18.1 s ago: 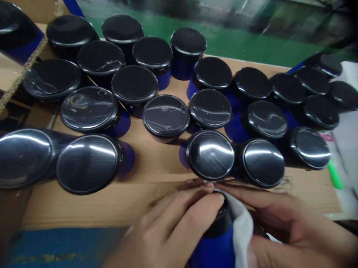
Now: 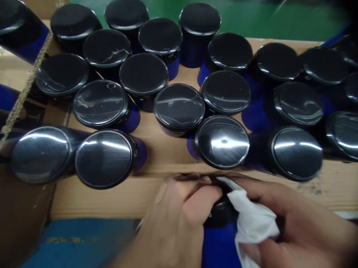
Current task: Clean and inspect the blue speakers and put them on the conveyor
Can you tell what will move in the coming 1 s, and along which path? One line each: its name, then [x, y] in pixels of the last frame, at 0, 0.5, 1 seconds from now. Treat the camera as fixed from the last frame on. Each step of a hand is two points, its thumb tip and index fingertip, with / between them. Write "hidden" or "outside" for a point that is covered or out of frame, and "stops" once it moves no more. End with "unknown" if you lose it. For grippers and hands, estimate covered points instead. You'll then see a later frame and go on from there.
blue speaker with black top: [219, 232] [217, 233] [212, 231]
left hand: [226, 236]/[222, 187] [225, 232]/[223, 190] [210, 233]/[217, 191]

